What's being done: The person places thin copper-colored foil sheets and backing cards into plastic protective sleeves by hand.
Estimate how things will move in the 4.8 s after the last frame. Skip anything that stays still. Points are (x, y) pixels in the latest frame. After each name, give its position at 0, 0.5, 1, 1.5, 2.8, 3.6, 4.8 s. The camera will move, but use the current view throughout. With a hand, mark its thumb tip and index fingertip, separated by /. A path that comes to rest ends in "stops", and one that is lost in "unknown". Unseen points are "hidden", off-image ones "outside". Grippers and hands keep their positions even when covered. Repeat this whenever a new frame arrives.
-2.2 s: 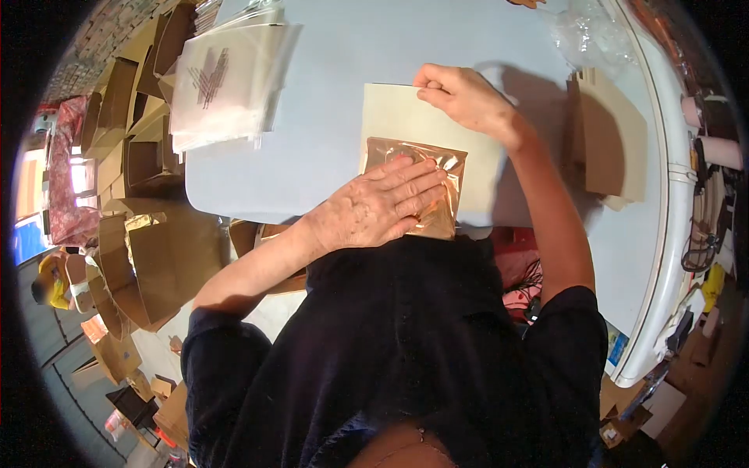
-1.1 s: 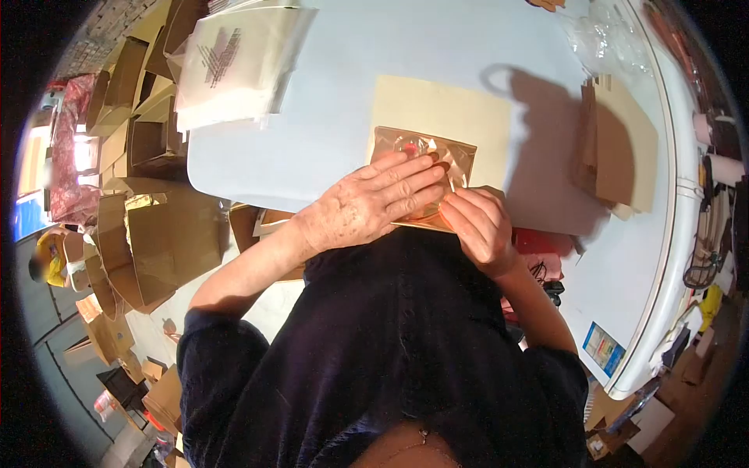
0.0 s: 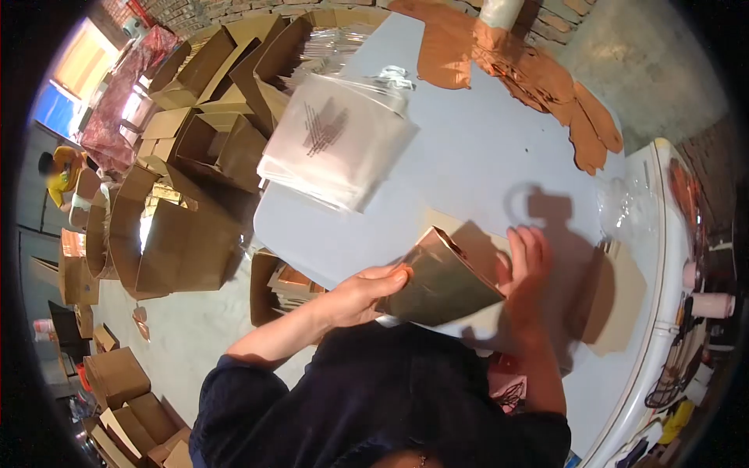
folded copper foil sheet: (439, 283) (399, 288) (405, 296) (402, 294) (476, 286) (464, 282) (471, 277)
small coiled white ribbon: (396, 78) (396, 78) (396, 78) (454, 103) hidden hidden hidden
left hand: (404, 267)/(420, 280) (353, 273)/(373, 280) (359, 283)/(380, 287) (345, 283)/(374, 283) (463, 253)/(472, 251) (455, 248)/(453, 242) (470, 313)/(493, 264)
right hand: (498, 255)/(509, 232) (408, 90)/(412, 84) (416, 87)/(423, 87) (467, 103)/(461, 110) (512, 246)/(504, 255) (502, 253)/(507, 254) (504, 247)/(510, 252)

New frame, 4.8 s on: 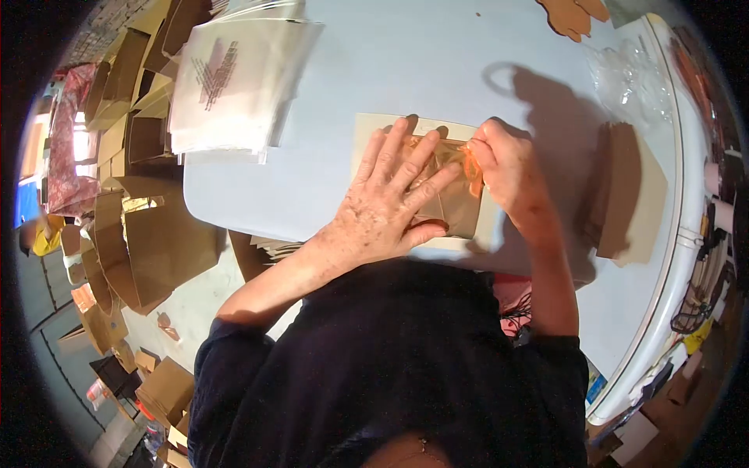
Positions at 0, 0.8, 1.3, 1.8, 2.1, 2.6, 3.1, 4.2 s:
folded copper foil sheet: (433, 187) (438, 189) (431, 188) (430, 187) (432, 186) (433, 185) (430, 187) (424, 227)
beige backing card: (424, 181) (429, 185) (425, 185) (425, 182) (425, 182) (425, 182) (425, 182) (421, 222)
left hand: (443, 234)/(458, 165) (448, 234)/(460, 167) (442, 214)/(447, 143) (455, 208)/(466, 149) (456, 208)/(464, 149) (458, 211)/(471, 155) (454, 212)/(473, 159) (448, 249)/(463, 197)
right hand: (471, 140)/(481, 144) (457, 197)/(477, 148) (446, 203)/(469, 150) (478, 201)/(492, 152) (484, 219)/(490, 176) (473, 229)/(483, 182) (490, 196)/(491, 165) (443, 306)/(440, 302)

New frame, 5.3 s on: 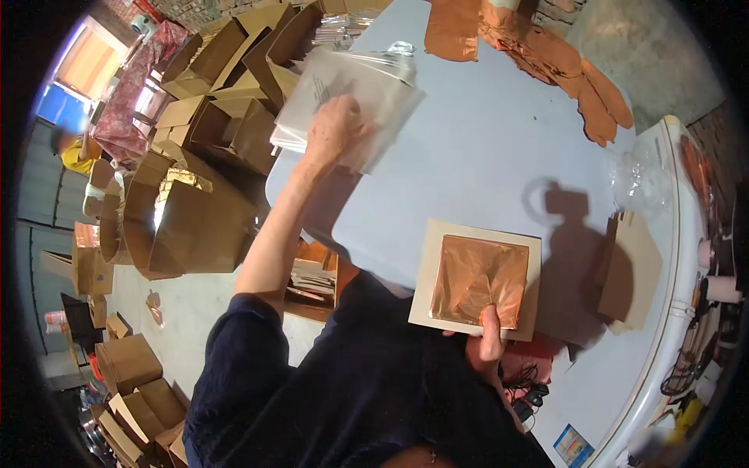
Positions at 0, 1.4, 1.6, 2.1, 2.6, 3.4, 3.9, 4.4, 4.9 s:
folded copper foil sheet: (480, 281) (483, 270) (485, 270) (484, 269) (485, 268) (532, 299) (528, 285) (487, 281) (489, 282)
beige backing card: (477, 281) (481, 270) (483, 270) (482, 269) (482, 269) (529, 297) (525, 285) (486, 281) (488, 282)
clear plastic sleeve with printed warning: (342, 111) (346, 106) (347, 105) (350, 103) (342, 80) (484, 182) (479, 183) (482, 191) (479, 193)
left hand: (372, 125)/(355, 109) (356, 96)/(345, 100) (354, 91)/(350, 97) (345, 81)/(334, 87) (320, 59)/(328, 55) (463, 247)/(472, 233) (467, 225)/(473, 214) (468, 228)/(463, 218) (489, 225)/(494, 215)
right hand: (486, 308)/(477, 287) (498, 296)/(486, 273) (498, 297)/(493, 272) (499, 296)/(484, 278) (496, 298)/(476, 281) (533, 326)/(513, 313) (522, 314)/(513, 299) (500, 302)/(498, 274) (509, 298)/(491, 287)

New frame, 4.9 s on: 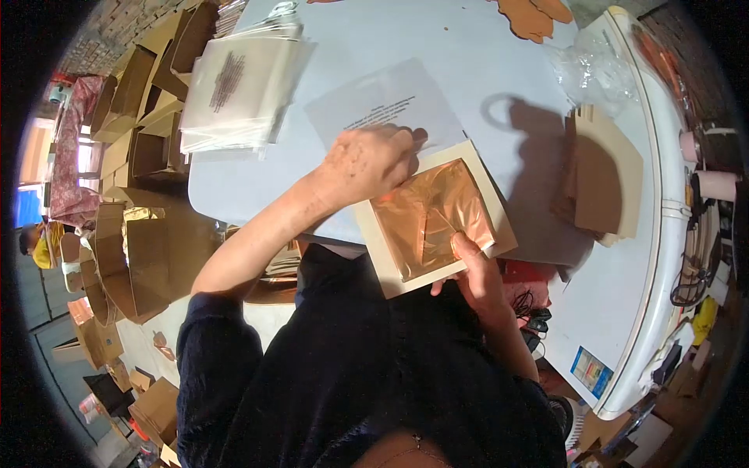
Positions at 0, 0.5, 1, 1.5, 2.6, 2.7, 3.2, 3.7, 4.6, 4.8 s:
folded copper foil sheet: (432, 219) (431, 215) (416, 202) (409, 200) (413, 234) (412, 234) (414, 233) (415, 236) (401, 276) (401, 279)
beige backing card: (432, 219) (432, 215) (417, 202) (410, 200) (412, 233) (411, 232) (412, 231) (413, 232) (399, 272) (398, 274)
clear plastic sleeve with printed warning: (386, 124) (388, 131) (379, 124) (382, 126) (413, 153) (413, 153) (415, 152) (413, 152) (397, 194) (393, 207)
left hand: (411, 155)/(415, 143) (402, 166)/(412, 150) (387, 170)/(404, 147) (387, 176)/(387, 161) (339, 248)/(334, 217) (335, 248)/(332, 217) (340, 233)/(333, 201) (345, 206)/(356, 201) (324, 254)/(336, 267) (329, 270)/(338, 287)
right hand: (459, 232)/(437, 224) (455, 233)/(435, 217) (434, 223)/(434, 186) (425, 223)/(424, 188) (395, 322)/(377, 302) (404, 344)/(385, 319) outside (495, 267)/(500, 245) (462, 263)/(456, 253) (459, 263)/(454, 255)

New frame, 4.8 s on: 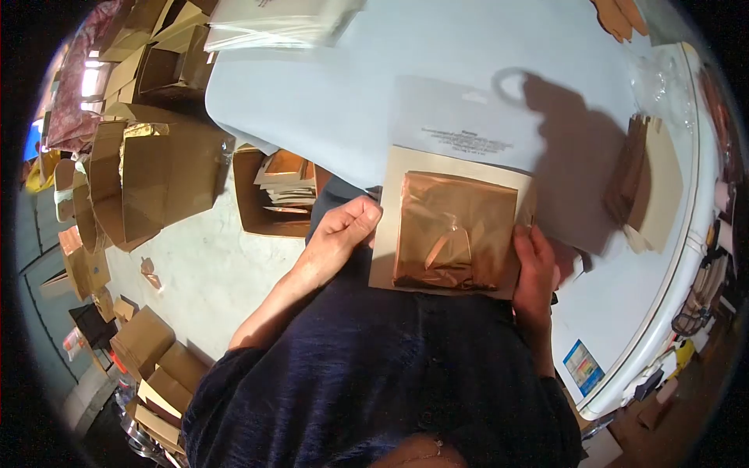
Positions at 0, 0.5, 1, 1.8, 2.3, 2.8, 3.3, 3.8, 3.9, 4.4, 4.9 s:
folded copper foil sheet: (455, 232) (451, 220) (453, 199) (445, 210) (438, 215) (443, 207) (466, 160) (478, 126) (475, 120) (475, 109) (475, 112)
beige backing card: (453, 226) (453, 215) (454, 193) (446, 206) (440, 208) (448, 198) (467, 154) (475, 122) (476, 118) (473, 124) (475, 124)
clear plastic sleeve with printed warning: (462, 150) (469, 144) (481, 137) (463, 145) (446, 163) (455, 164) (473, 134) (479, 112) stops
left hand: (375, 207)/(380, 229) (395, 219)/(400, 190) (392, 217)/(393, 183) (372, 206)/(384, 189) (368, 228)/(387, 204) (378, 220)/(390, 208) (393, 186)/(397, 172) (421, 159)/(412, 144) (416, 154)/(411, 143) (409, 163)/(408, 159) (396, 156)/(373, 158)
right hand: (518, 228)/(508, 217) (515, 233)/(498, 224) (513, 237)/(502, 230) (505, 238)/(498, 236) (497, 246)/(489, 227) (495, 250)/(491, 254) (523, 211)/(509, 217) (521, 188)/(517, 195) (532, 188)/(549, 185) (447, 175)/(464, 136) (472, 176)/(481, 142)

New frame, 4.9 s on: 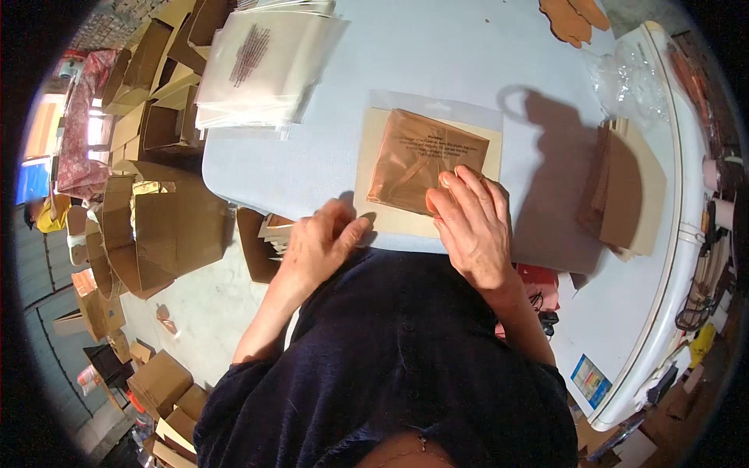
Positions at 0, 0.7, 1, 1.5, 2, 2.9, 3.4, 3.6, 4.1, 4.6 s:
folded copper foil sheet: (428, 164) (429, 164) (431, 167) (430, 167) (430, 167) (422, 187) (416, 195) (407, 217) (409, 222) (410, 225)
beige backing card: (429, 175) (432, 176) (431, 177) (429, 178) (429, 178) (420, 200) (414, 210) (406, 231) stops
clear plastic sleeve with printed warning: (431, 167) (433, 167) (432, 169) (431, 170) (431, 170) (420, 192) (415, 202) (406, 222) stops
left hand: (362, 216)/(345, 218) (439, 177)/(433, 121) (438, 180)/(436, 123) (385, 221)/(383, 187) (376, 232)/(379, 215) (364, 264)/(357, 236) (348, 249)/(347, 223) (341, 272)/(352, 240) (348, 275)/(354, 245) (352, 287)/(361, 260)
right hand: (434, 223)/(435, 192) (423, 197)/(449, 133) (428, 199)/(457, 132) (456, 232)/(493, 187) (463, 223)/(491, 186) (462, 265)/(484, 234) (479, 273)/(486, 249) (468, 277)/(466, 257) (455, 285)/(448, 286) (460, 280)/(455, 283)

